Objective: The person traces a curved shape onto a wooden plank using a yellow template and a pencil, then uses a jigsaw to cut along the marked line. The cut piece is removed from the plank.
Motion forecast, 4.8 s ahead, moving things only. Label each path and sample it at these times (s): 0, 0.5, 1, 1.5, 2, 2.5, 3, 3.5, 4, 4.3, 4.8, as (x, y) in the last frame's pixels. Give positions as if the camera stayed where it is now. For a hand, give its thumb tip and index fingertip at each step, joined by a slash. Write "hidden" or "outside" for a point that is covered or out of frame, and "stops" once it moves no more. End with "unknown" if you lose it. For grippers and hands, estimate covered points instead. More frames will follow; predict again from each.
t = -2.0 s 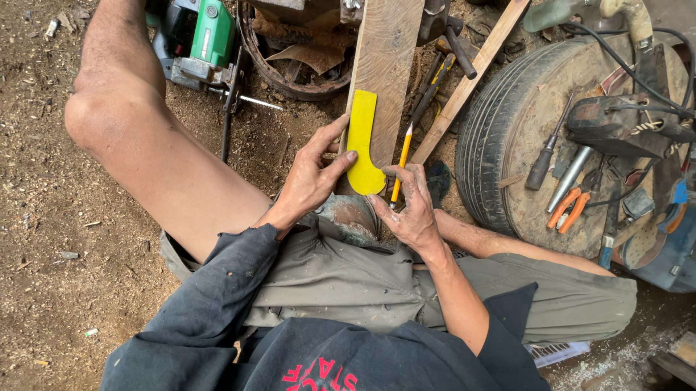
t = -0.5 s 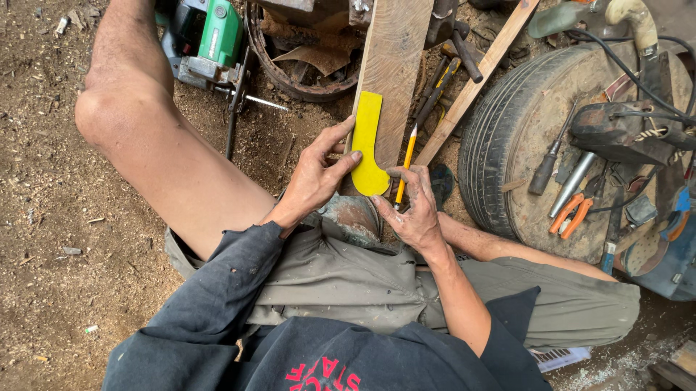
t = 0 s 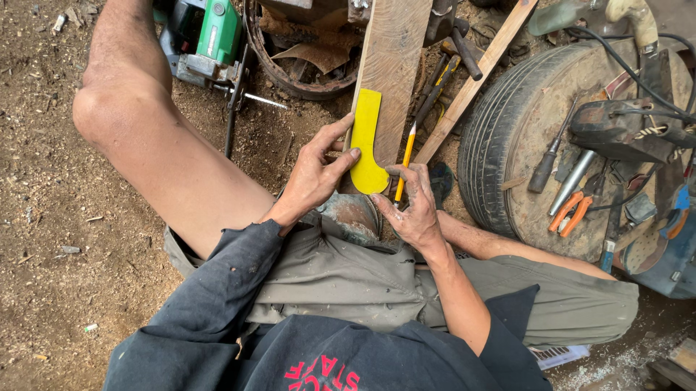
yellow pencil: (406, 163) (448, 146) (413, 135) (405, 155) (432, 193) (419, 215) (388, 230) (357, 208) (393, 242) (384, 235) (416, 90)
left hand: (356, 155)/(354, 114) (356, 154)/(350, 107) (354, 156)/(367, 124) (354, 156)/(367, 123) (355, 155)/(367, 123) (354, 157)/(367, 126) (357, 155)/(369, 128) (353, 161)/(364, 135) (357, 162)/(368, 137) (356, 162)/(366, 135) (352, 154)/(363, 127)
right hand: (371, 200)/(391, 168) (415, 169)/(430, 144) (404, 124)/(407, 118) (394, 143)/(396, 140) (421, 185)/(418, 182) (410, 202)/(409, 199) (379, 219)/(379, 216) (347, 199)/(351, 192) (381, 229)/(383, 224) (374, 225)/(376, 220) (403, 85)/(395, 86)

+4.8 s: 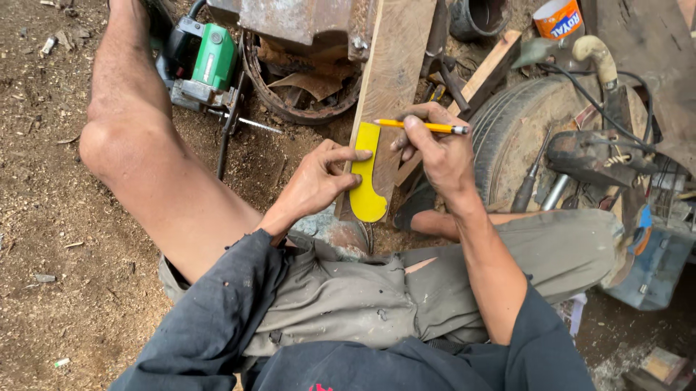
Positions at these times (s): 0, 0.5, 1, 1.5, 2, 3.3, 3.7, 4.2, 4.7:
yellow curved template: (363, 172) (363, 170) (363, 173) (362, 174) (361, 174) (358, 173) (359, 151) (403, 130) (394, 130)
yellow pencil: (421, 126) (411, 124) (421, 138) (427, 153) (429, 223) (438, 210) (452, 184) (421, 184) (413, 181)
left hand: (357, 181)/(368, 156) (356, 182)/(368, 158) (355, 184)/(366, 159) (356, 185)/(367, 161) (356, 180)/(367, 155) (360, 189)/(352, 150) (326, 144)/(358, 148) (385, 111)/(390, 91) (376, 115)/(385, 96)
right hand: (409, 121)/(401, 121) (398, 122)/(395, 122) (408, 130)/(405, 127) (417, 144)/(414, 140) (418, 207)/(415, 204) (432, 201)/(424, 194) (431, 185)/(431, 170) (398, 176)/(404, 168) (391, 178)/(400, 169)

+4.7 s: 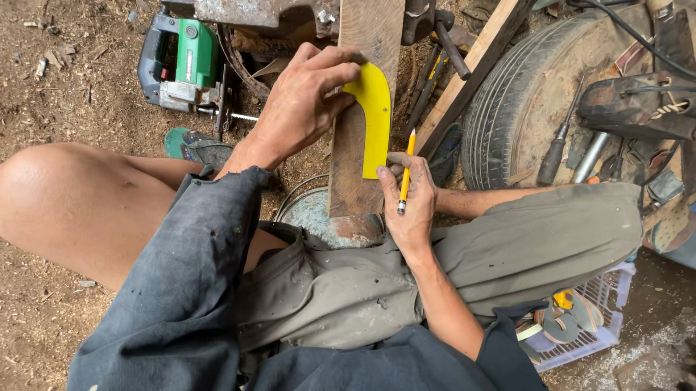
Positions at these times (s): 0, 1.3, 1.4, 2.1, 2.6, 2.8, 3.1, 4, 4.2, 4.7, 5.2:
left hand: (354, 103)/(360, 80) (343, 88)/(349, 79) (343, 84)/(352, 73) (344, 86)/(347, 73) (345, 88)/(347, 75) (344, 87)/(346, 74) (345, 85)/(346, 72) (348, 163)/(357, 128) (347, 162)/(364, 130) (349, 162)/(360, 135) (349, 165)/(361, 138)

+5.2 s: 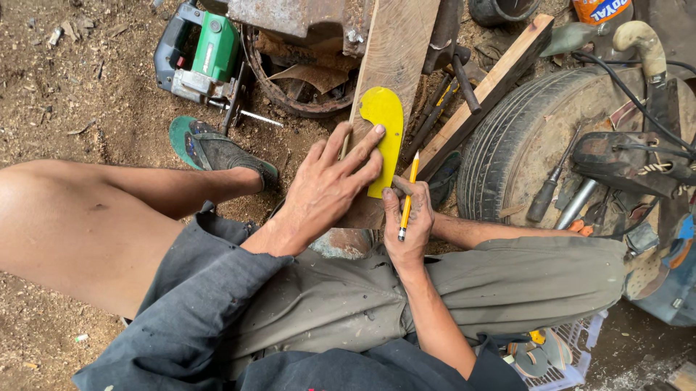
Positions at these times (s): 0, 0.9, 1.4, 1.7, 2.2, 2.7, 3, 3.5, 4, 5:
yellow pencil: (409, 195) (385, 59) (430, 119) (424, 197) (401, 225) (431, 195) (408, 171) (388, 204) (428, 148) (353, 80)
left hand: (360, 179)/(375, 156) (358, 183)/(372, 153) (357, 179)/(369, 157) (359, 176)/(367, 168) (369, 171)/(376, 162) (371, 180)/(379, 121) (364, 187)/(373, 121) (358, 176)/(372, 121) (359, 169)/(370, 125) (379, 185)/(370, 160)
right hand: (387, 190)/(396, 180) (362, 69)/(369, 69) (410, 105)/(411, 107) (409, 181)/(411, 181) (386, 211)/(390, 206) (417, 186)/(419, 176) (393, 159)/(399, 150) (374, 190)/(379, 189) (402, 141)/(405, 142) (333, 92)/(342, 79)

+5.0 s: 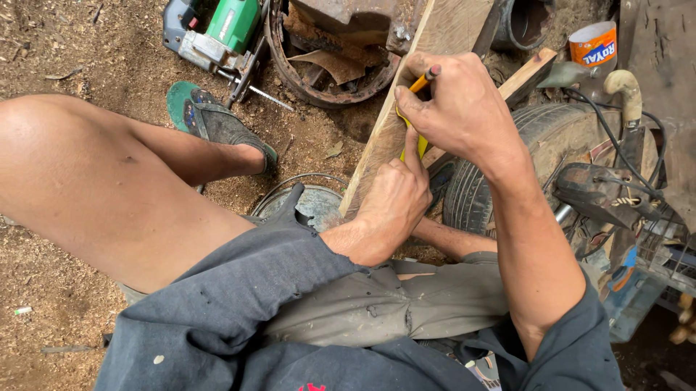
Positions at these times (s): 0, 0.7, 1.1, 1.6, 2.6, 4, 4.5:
yellow curved template: (421, 142) (424, 133) (422, 138) (420, 143) (399, 11) (440, 25) (440, 25)
yellow pencil: (419, 85) (422, 66) (474, 88) (477, 199) (473, 172) (465, 97) (470, 100)
left hand: (407, 189)/(401, 164) (405, 189)/(405, 163) (400, 187)/(403, 161) (394, 195)/(417, 173) outside (437, 19)/outside (434, 20)/outside
right hand: (397, 93)/(407, 82) (405, 77)/(413, 68) (453, 82)/(461, 87) (468, 187)/(458, 181) (460, 165)/(456, 154) (429, 103)/(460, 72) (433, 101)/(461, 77)

